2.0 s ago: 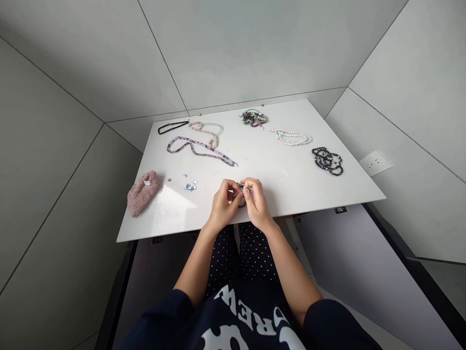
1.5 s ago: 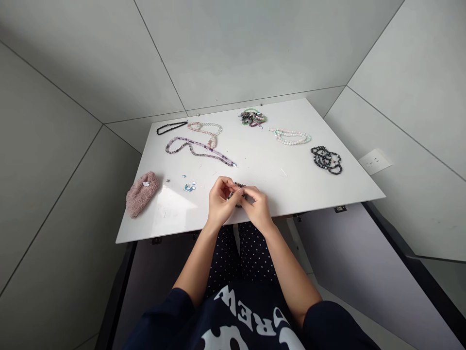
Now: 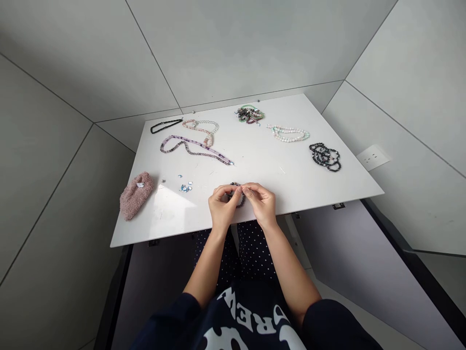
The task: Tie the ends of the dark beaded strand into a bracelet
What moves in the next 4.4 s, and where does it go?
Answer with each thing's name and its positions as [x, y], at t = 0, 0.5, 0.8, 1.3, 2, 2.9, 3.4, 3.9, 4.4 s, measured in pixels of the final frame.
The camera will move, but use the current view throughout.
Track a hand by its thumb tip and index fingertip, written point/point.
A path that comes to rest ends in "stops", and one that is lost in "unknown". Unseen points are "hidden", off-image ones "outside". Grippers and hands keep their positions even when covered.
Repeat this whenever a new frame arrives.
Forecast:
left hand: [241, 188]/[239, 190] [238, 186]/[237, 189] [236, 185]/[235, 189] [242, 191]/[241, 189] [240, 191]/[232, 183] [239, 189]/[238, 191] [237, 193]/[237, 196] stops
right hand: [245, 189]/[243, 189] [244, 189]/[241, 189] [246, 189]/[243, 187] [247, 187]/[244, 184] [242, 191]/[249, 182] [242, 193]/[250, 184] [242, 195]/[252, 193] [242, 194]/[251, 193] [242, 194]/[242, 192]

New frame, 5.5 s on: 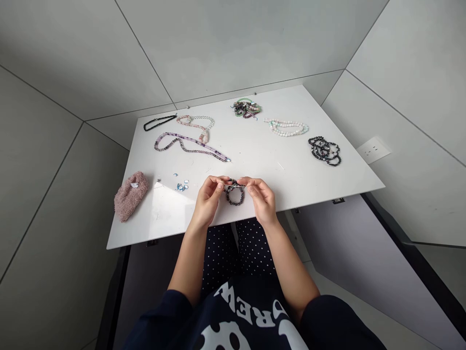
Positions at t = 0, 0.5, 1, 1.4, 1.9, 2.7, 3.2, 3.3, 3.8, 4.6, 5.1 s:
left hand: [224, 182]/[223, 185] [226, 183]/[225, 187] [221, 180]/[219, 185] [226, 185]/[225, 188] [235, 194]/[234, 194] [238, 187]/[238, 187] [239, 188]/[239, 187] [233, 185]/[233, 185] [222, 180]/[221, 184] [240, 188]/[239, 184] [238, 190]/[235, 179]
right hand: [249, 187]/[247, 187] [246, 187]/[244, 190] [243, 189]/[239, 193] [243, 190]/[240, 193] [243, 188]/[239, 191] [250, 180]/[246, 176] [243, 185]/[242, 185] [246, 184]/[244, 183] [247, 185]/[246, 185] [243, 187]/[239, 182] [240, 192]/[249, 186]

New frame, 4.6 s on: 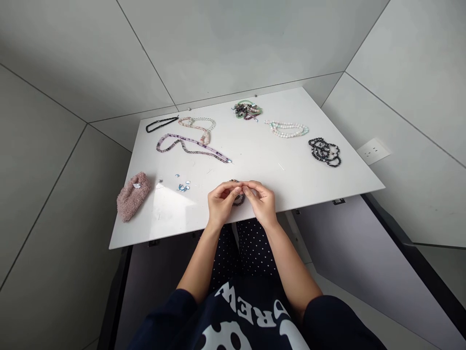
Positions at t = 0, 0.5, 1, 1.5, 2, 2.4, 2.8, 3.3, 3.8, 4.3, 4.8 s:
right hand: [244, 188]/[240, 183] [241, 192]/[250, 187] [241, 194]/[247, 185] [241, 192]/[246, 185] [236, 194]/[236, 192] [239, 193]/[239, 195] [240, 194]/[240, 194] [240, 196]/[237, 197] [241, 194]/[241, 194] stops

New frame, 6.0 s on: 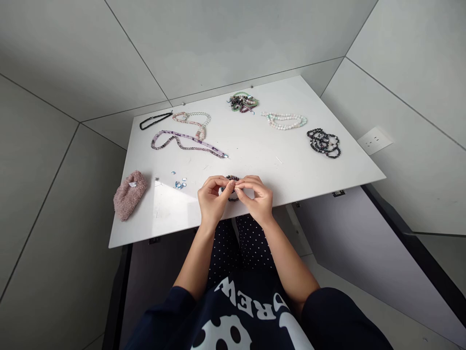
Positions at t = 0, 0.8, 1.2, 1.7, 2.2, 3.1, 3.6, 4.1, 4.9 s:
left hand: [234, 182]/[231, 184] [237, 182]/[235, 182] [237, 183]/[236, 184] [235, 181]/[233, 184] [235, 180]/[231, 185] [240, 183]/[234, 185] [231, 179]/[220, 184] [229, 178]/[217, 184] [235, 185]/[229, 191]
right hand: [236, 189]/[235, 189] [240, 186]/[241, 184] [241, 184]/[241, 183] [240, 183]/[241, 181] [241, 184]/[240, 182] [242, 185]/[241, 189] [249, 182]/[247, 186] [246, 184]/[247, 188] [244, 196]/[244, 198]

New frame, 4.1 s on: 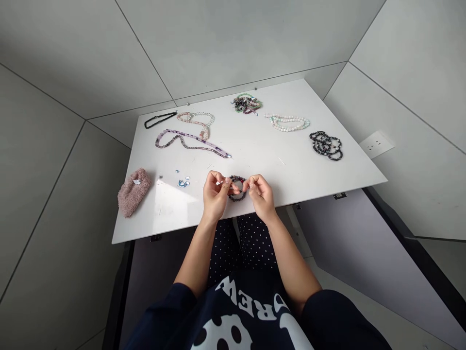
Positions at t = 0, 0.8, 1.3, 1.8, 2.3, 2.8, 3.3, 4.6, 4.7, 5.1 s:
left hand: [233, 177]/[221, 183] [238, 185]/[232, 190] [241, 189]/[244, 190] [240, 192]/[249, 192] [232, 192]/[236, 194] [232, 192]/[233, 193] [233, 194]/[239, 191] [238, 187]/[241, 187] [235, 185]/[238, 183] [240, 191]/[243, 192]
right hand: [250, 183]/[250, 188] [246, 196]/[247, 198] [252, 193]/[243, 186] [252, 192]/[244, 190] [254, 192]/[247, 194] [256, 194]/[250, 196] [253, 195]/[250, 197] [243, 190]/[240, 191] [244, 190]/[241, 191] [247, 191]/[244, 191]

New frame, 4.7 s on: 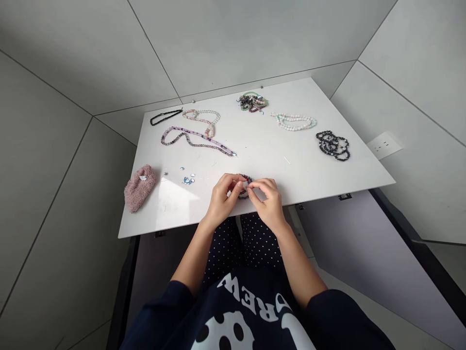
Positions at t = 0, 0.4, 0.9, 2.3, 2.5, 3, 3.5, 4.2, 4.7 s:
left hand: [241, 183]/[245, 181] [246, 189]/[249, 190] [245, 188]/[243, 187] [249, 185]/[247, 180] [248, 184]/[246, 183] [247, 186]/[246, 187] [244, 189]/[249, 189] [249, 186]/[250, 193] [250, 187]/[247, 190]
right hand: [250, 188]/[247, 189] [253, 189]/[250, 189] [255, 186]/[254, 186] [250, 186]/[247, 184] [249, 187]/[248, 184] [250, 190]/[251, 181] [251, 189]/[259, 189] [250, 190]/[248, 189] [250, 191]/[248, 191]

